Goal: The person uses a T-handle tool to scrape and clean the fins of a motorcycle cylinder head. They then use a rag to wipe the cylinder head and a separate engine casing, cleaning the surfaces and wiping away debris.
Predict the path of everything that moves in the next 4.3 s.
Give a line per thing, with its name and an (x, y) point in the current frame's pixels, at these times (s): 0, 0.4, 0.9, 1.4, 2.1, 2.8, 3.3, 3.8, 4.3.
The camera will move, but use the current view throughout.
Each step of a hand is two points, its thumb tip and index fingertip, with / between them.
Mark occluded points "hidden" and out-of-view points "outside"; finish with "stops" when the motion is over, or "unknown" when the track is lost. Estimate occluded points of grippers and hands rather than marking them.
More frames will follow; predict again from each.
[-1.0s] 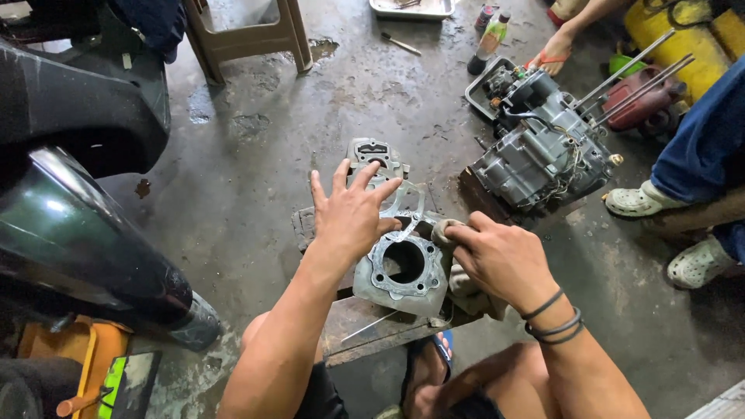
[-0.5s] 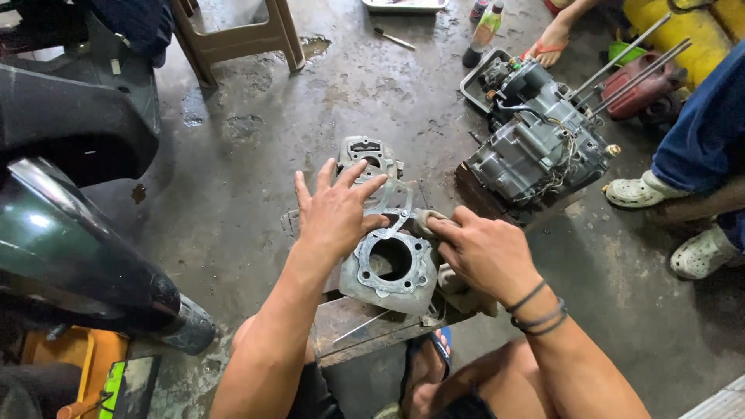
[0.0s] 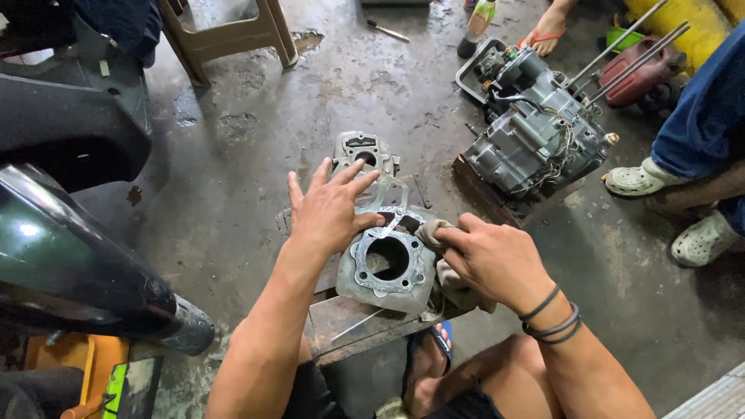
dirty grey rag: (447, 263) (450, 248) (450, 254) (451, 250) (451, 254) (444, 245) (420, 254) (410, 236) (369, 248)
left hand: (381, 220)/(378, 174) (381, 220)/(376, 174) (378, 220)/(376, 174) (381, 221)/(380, 175) (382, 225)/(381, 177) (393, 235)/(383, 178) (373, 218)/(358, 160) (352, 217)/(350, 192) (346, 220)/(353, 207)
right hand: (451, 251)/(441, 240) (452, 229)/(440, 208) (463, 237)/(449, 233) (461, 237)/(450, 230) (457, 238)/(447, 231) (453, 259)/(448, 243) (435, 275)/(427, 264) (425, 259)/(415, 246) (392, 263)/(375, 250)

